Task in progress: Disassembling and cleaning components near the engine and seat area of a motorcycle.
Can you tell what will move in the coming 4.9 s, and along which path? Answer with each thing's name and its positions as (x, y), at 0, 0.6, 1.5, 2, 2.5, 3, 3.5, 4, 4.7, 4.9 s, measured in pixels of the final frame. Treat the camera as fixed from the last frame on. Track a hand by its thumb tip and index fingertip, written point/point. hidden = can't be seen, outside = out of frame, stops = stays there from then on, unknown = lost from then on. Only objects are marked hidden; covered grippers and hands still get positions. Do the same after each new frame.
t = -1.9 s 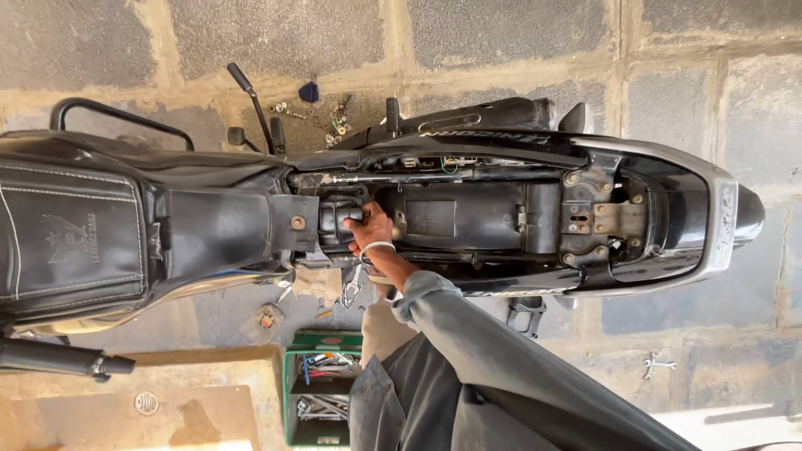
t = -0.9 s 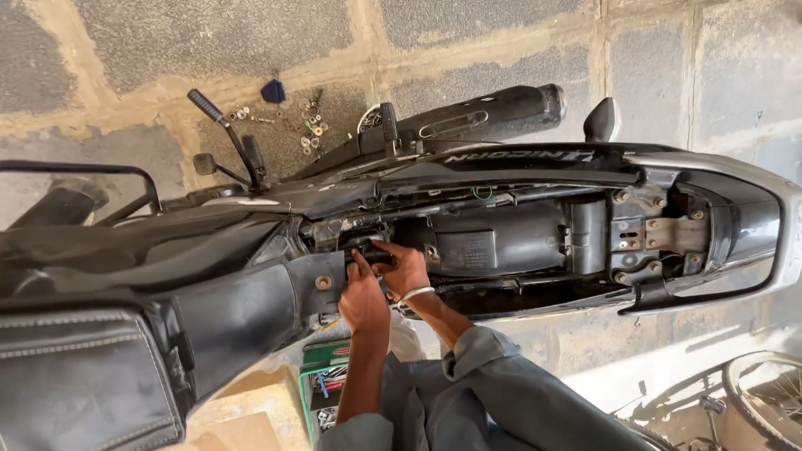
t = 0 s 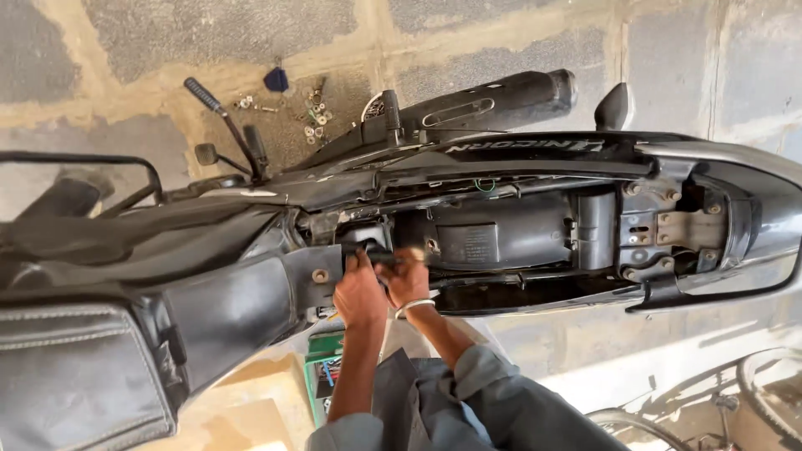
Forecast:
black plastic air filter cover: (373, 254) (375, 260) (374, 256) (374, 249) (371, 256) (361, 253) (356, 244) (363, 243) (356, 257) (355, 257)
left hand: (369, 269)/(353, 248) (373, 279)/(362, 254) (408, 354)/(396, 322) (391, 298)/(362, 269) (386, 292)/(361, 263) (368, 278)/(347, 250) (375, 279)/(342, 250) (379, 277)/(348, 246) (358, 282)/(354, 244) (357, 285)/(353, 245)
right hand: (374, 263)/(391, 257) (380, 267)/(390, 260) (388, 259)/(407, 254) (384, 256)/(402, 255) (386, 261)/(402, 261) (371, 261)/(391, 256) (366, 261)/(386, 254) (366, 264)/(386, 259) (366, 275)/(377, 255) (360, 273)/(372, 253)

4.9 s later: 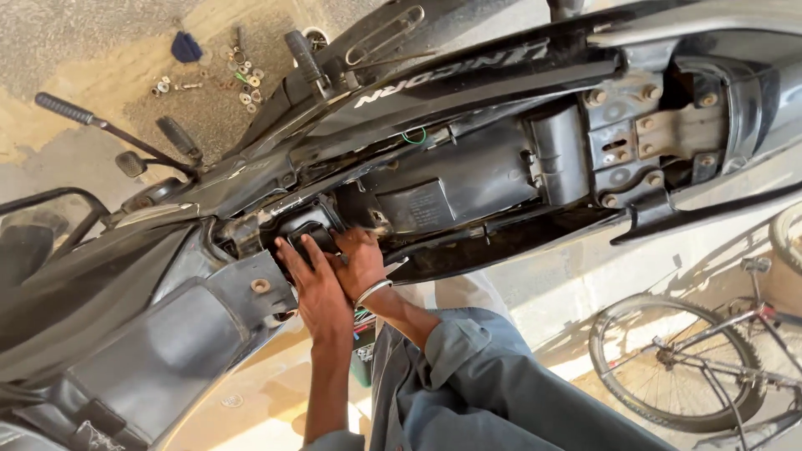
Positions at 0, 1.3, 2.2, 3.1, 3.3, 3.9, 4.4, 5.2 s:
black plastic air filter cover: (312, 239) (310, 232) (309, 235) (303, 217) (302, 211) (297, 222) (289, 223) (307, 223)
left hand: (322, 269)/(302, 230) (297, 246)/(225, 225) (299, 249)/(226, 229) (311, 254)/(318, 214) (311, 245)/(314, 211) (312, 245)/(301, 212) (304, 252)/(291, 221) (311, 245)/(310, 208)
right hand: (326, 253)/(332, 229) (308, 246)/(333, 238) (316, 246)/(330, 226) (403, 260)/(403, 248) (456, 232)/(462, 223) (465, 214)/(472, 202) (470, 209)/(480, 196) (478, 214)/(485, 204)

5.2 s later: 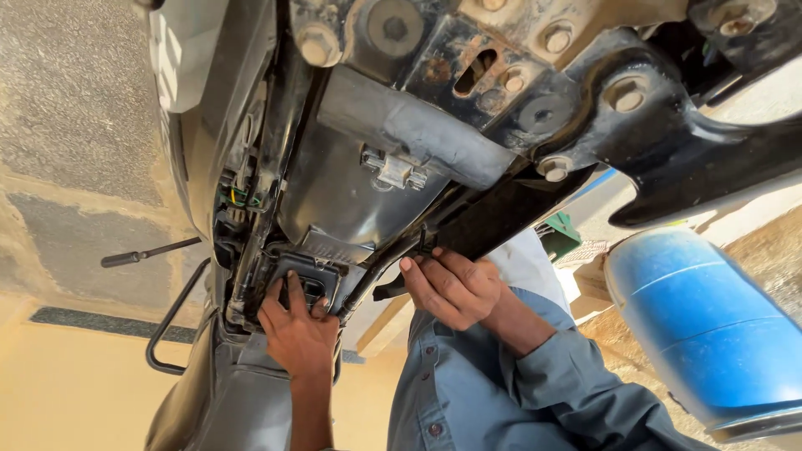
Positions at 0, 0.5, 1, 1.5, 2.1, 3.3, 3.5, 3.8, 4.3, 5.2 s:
black plastic air filter cover: (302, 286) (299, 292) (293, 280) (314, 280) (327, 291) (336, 308) (333, 307) (344, 294) (333, 292) (332, 295)
left hand: (318, 300)/(296, 274) (318, 301)/(295, 290) (314, 293)/(292, 275) (327, 295)/(309, 277) (338, 313)/(322, 298) (359, 331)/(333, 325) (365, 334)/(341, 325) (373, 303)/(341, 309) (380, 294)/(362, 304) (352, 298)/(341, 302)
right hand: (416, 259)/(403, 259) (412, 250)/(405, 256) (415, 253)/(402, 256) (427, 250)/(411, 249) (437, 273)/(426, 273) (350, 315)/(333, 288) (351, 313)/(333, 289) (356, 297)/(339, 276) (328, 310)/(294, 302) (312, 288)/(309, 296)

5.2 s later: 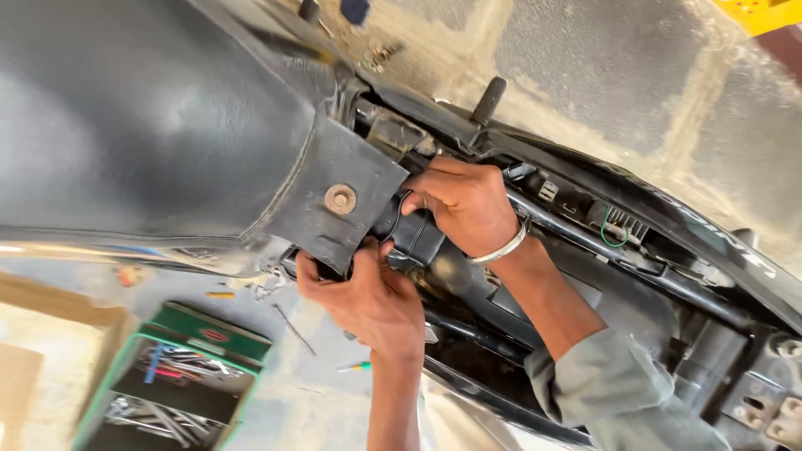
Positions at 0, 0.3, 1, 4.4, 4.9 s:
black plastic air filter cover: (411, 233) (418, 239) (429, 241) (414, 261) (415, 228)
left hand: (376, 256)/(372, 242) (380, 275)/(378, 245) (410, 267)/(383, 251) (413, 316)/(370, 312) (400, 262)/(364, 249)
right hand: (420, 200)/(413, 198) (426, 199)/(425, 205) (441, 248)/(457, 259) (429, 256)/(440, 270) (464, 224)/(445, 186)

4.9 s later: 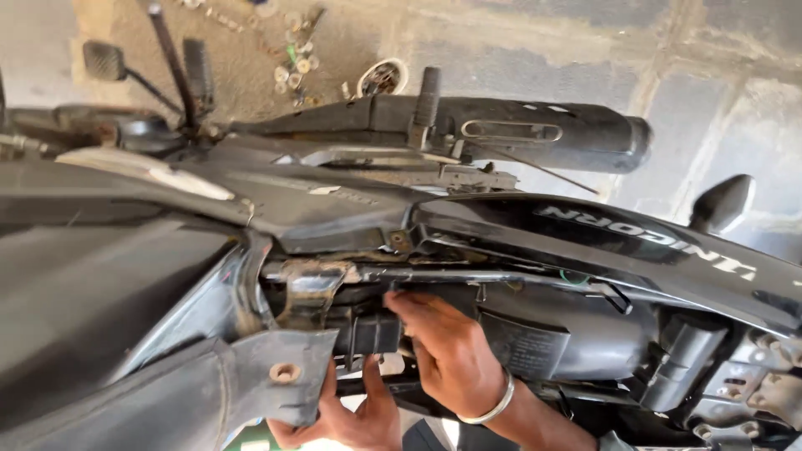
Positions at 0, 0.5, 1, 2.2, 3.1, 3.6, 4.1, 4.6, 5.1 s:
black plastic air filter cover: (370, 332) (370, 331) (351, 312) (366, 310) (393, 330) (350, 297) (342, 313) (352, 325) hidden
left hand: (366, 351)/(324, 359) (350, 354)/(329, 360) (340, 347)/(281, 389) (353, 336)/(299, 350) (378, 350)/(313, 367) (319, 327)/(287, 324) (315, 318)/(297, 325) (313, 322)/(290, 328) (317, 325)/(306, 323)
right hand: (419, 329)/(389, 301) (412, 336)/(389, 303) (367, 296)/(383, 288) (388, 297)/(409, 320) (379, 309)/(411, 331) (344, 291)/(352, 263) (341, 298)/(328, 309) (341, 302)/(323, 310) (332, 358)/(289, 339)

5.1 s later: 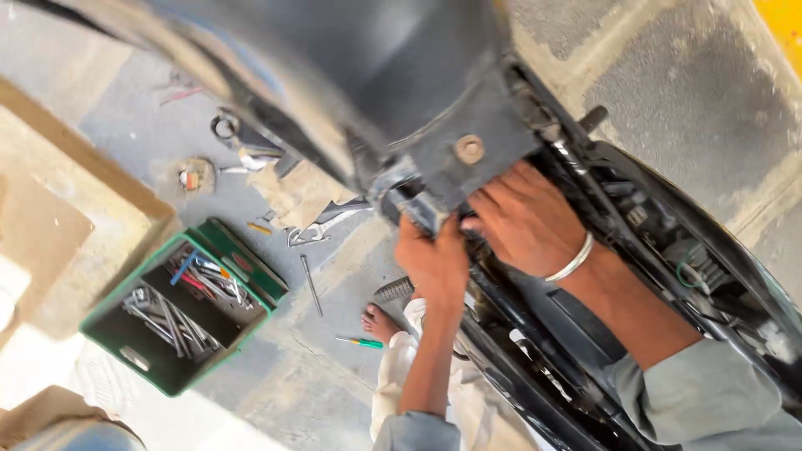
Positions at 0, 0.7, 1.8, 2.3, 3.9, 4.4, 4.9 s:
left hand: (449, 210)/(437, 206) (466, 214)/(452, 214) (462, 220)/(450, 220) (477, 231)/(441, 224) unknown
right hand: (473, 222)/(463, 183) (483, 220)/(477, 194) (481, 229)/(482, 210) (491, 239)/(500, 222) (527, 307)/(547, 244) (519, 272)/(536, 238) (510, 224)/(522, 201)

